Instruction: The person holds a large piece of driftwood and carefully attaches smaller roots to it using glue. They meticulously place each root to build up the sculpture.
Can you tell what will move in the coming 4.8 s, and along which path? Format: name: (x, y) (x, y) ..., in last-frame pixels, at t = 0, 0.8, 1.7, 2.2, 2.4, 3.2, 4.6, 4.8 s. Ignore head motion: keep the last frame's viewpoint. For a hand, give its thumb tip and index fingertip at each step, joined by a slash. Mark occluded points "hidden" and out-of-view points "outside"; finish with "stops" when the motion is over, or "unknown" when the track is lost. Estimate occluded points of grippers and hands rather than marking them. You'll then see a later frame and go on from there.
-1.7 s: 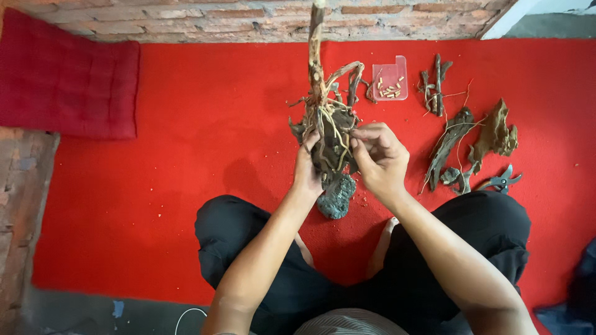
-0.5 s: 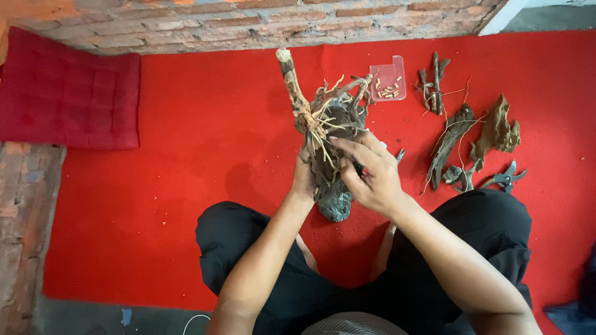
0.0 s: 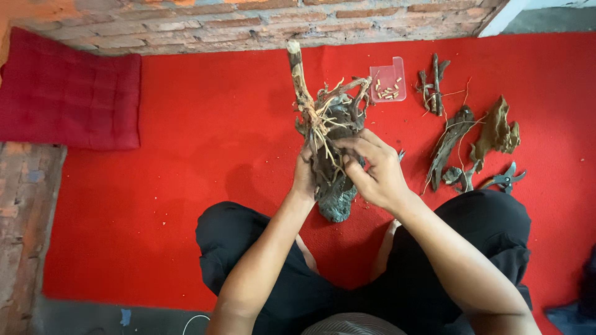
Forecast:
driftwood sculpture with attached roots: (330, 132) (330, 132) (332, 132) (333, 134) (333, 134) (314, 127) (324, 123) (328, 122)
left hand: (333, 134)/(337, 130) (323, 134)/(329, 129) (286, 169)/(290, 162) (288, 173)/(291, 166) (288, 172)/(290, 165) (280, 171)/(281, 165) (311, 129)/(308, 127) (317, 128)/(311, 123)
right hand: (346, 156)/(333, 146) (340, 146)/(343, 148) (342, 145)/(341, 146) (356, 133)/(352, 140) (403, 109)/(387, 116) (376, 125)/(376, 138) (358, 136)/(345, 140) (364, 134)/(349, 133)

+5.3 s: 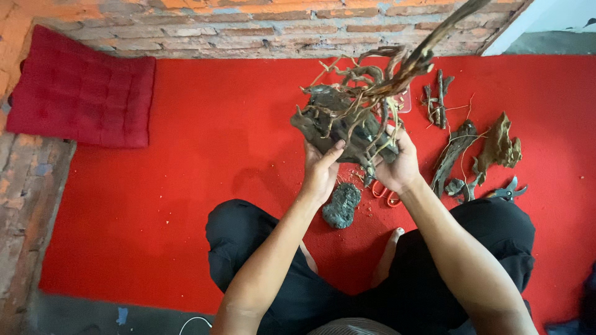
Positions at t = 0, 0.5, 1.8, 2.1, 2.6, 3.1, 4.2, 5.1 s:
driftwood sculpture with attached roots: (352, 116) (361, 121) (353, 127) (346, 125) (339, 124) (346, 116) (374, 106) (378, 109)
left hand: (344, 143)/(323, 125) (354, 159)/(322, 130) (347, 165)/(314, 125) (329, 160)/(311, 118) (313, 155)/(311, 119) (307, 147)/(316, 137) (328, 138)/(334, 128) (328, 144)/(335, 131)
right hand: (384, 123)/(379, 139) (391, 124)/(384, 134) (389, 136)/(385, 151) (378, 156)/(373, 141) (361, 160)/(355, 138) (358, 152)/(361, 130) (404, 122)/(397, 131) (414, 120)/(407, 129)

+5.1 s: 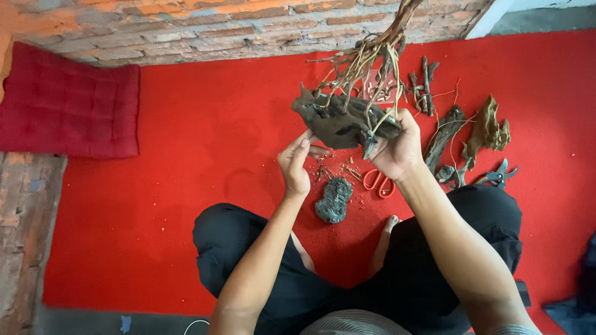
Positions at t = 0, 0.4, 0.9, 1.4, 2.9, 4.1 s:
driftwood sculpture with attached roots: (352, 104) (356, 104) (333, 133) (335, 135) (319, 132) (332, 141)
left hand: (307, 142)/(313, 128) (307, 140)/(315, 130) (309, 139)/(322, 141) (316, 138)/(325, 137) (310, 140)/(319, 137) (319, 146)/(331, 134)
right hand: (388, 113)/(382, 122) (392, 112)/(381, 123) (359, 138)/(354, 146) (357, 144)/(356, 154) (349, 140)/(344, 150) (337, 128)/(333, 119)

